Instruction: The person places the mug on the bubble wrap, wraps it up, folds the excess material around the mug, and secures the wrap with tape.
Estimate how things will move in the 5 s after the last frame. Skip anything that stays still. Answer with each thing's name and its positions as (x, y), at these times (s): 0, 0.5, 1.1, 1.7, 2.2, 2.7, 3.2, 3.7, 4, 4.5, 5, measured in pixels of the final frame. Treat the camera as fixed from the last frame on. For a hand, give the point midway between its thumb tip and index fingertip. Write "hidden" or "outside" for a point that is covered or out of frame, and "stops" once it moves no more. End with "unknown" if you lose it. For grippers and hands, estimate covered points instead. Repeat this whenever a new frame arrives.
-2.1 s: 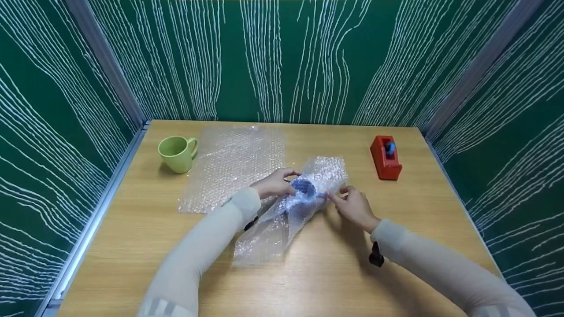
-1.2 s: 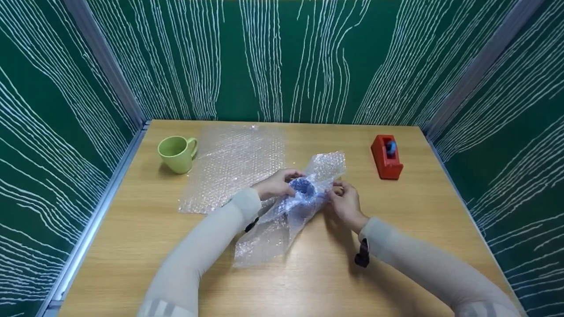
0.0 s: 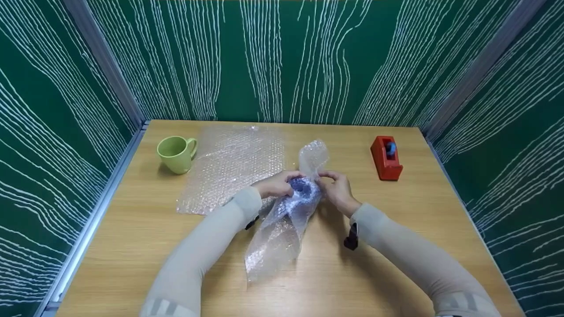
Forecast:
left hand: (312, 185) (313, 186) (311, 184) (304, 176) (303, 175) (305, 171) (308, 177) stops
right hand: (327, 175) (325, 177) (321, 181) (323, 182) (325, 176) (321, 177) (320, 180) (320, 181) (322, 176) (318, 181) (318, 181)

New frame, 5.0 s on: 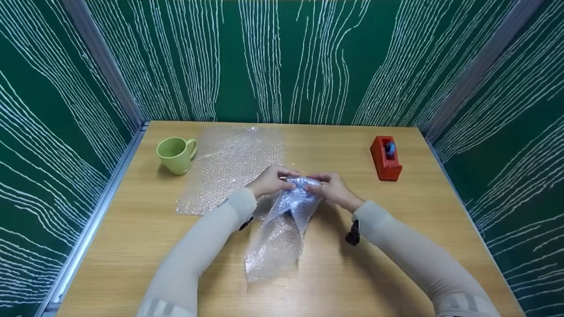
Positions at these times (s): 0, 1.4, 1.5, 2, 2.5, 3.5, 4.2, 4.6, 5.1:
right hand: (317, 181) (319, 165) (319, 165) (324, 183) (316, 187) (317, 186) (319, 191) (318, 189) (324, 197)

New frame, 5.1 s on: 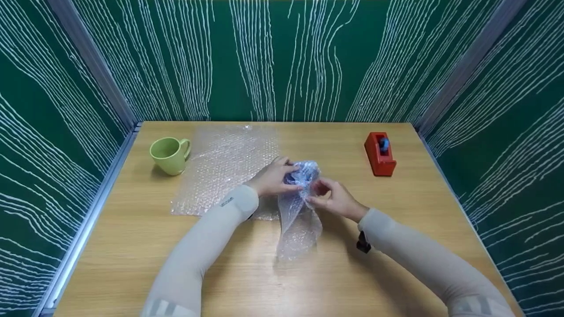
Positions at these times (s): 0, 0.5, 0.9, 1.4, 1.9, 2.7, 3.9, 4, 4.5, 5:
left hand: (313, 176) (312, 176) (311, 176) (311, 176) (311, 176) (311, 177) (310, 175) (309, 173) (305, 173) (303, 166)
right hand: (320, 194) (320, 218) (317, 219) (313, 222) (315, 214) (320, 190) (322, 177) (323, 177) (318, 178) (318, 170)

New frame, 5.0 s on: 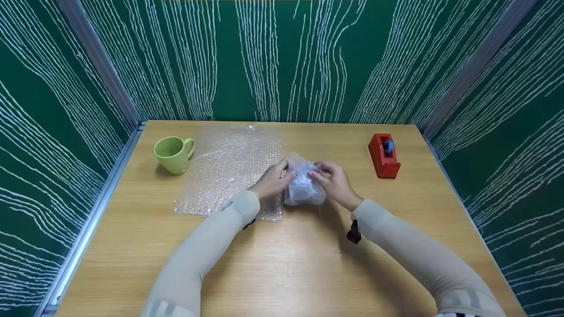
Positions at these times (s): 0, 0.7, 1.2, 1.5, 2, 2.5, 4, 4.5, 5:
left hand: (307, 167) (307, 162) (308, 165) (315, 173) stops
right hand: (322, 172) (324, 169) (325, 168) (326, 168) (350, 156) (387, 150) (408, 156) (415, 149) (414, 149)

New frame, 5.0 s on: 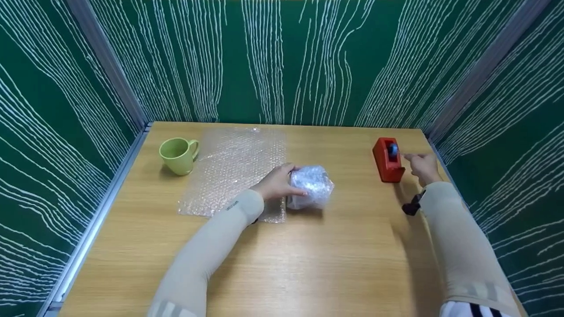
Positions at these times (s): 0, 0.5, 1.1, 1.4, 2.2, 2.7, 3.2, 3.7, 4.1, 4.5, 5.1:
piece of clear tape: (402, 154) (404, 159) (402, 165) (400, 171) (399, 174) (398, 174) (396, 175) (382, 170) (373, 165) (360, 164) (342, 163)
right hand: (418, 154) (427, 159) (418, 170) (417, 176) (410, 173) (409, 172) (407, 173) (397, 174) (386, 166) (372, 164) (355, 160)

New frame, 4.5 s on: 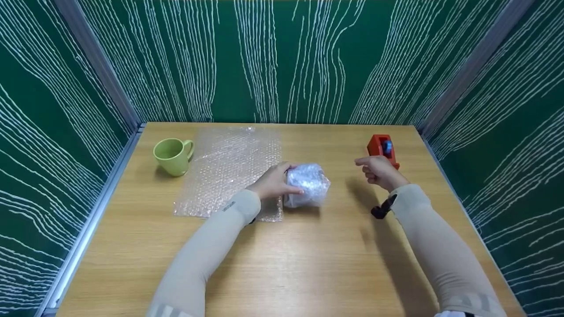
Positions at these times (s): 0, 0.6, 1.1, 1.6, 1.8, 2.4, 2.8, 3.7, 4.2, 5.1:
piece of clear tape: (355, 161) (337, 161) (323, 160) (310, 163) (307, 164) (305, 162) (306, 167) stops
right hand: (367, 160) (350, 157) (336, 156) (322, 160) (319, 162) (316, 158) (319, 165) (323, 166) (324, 156) (325, 164)

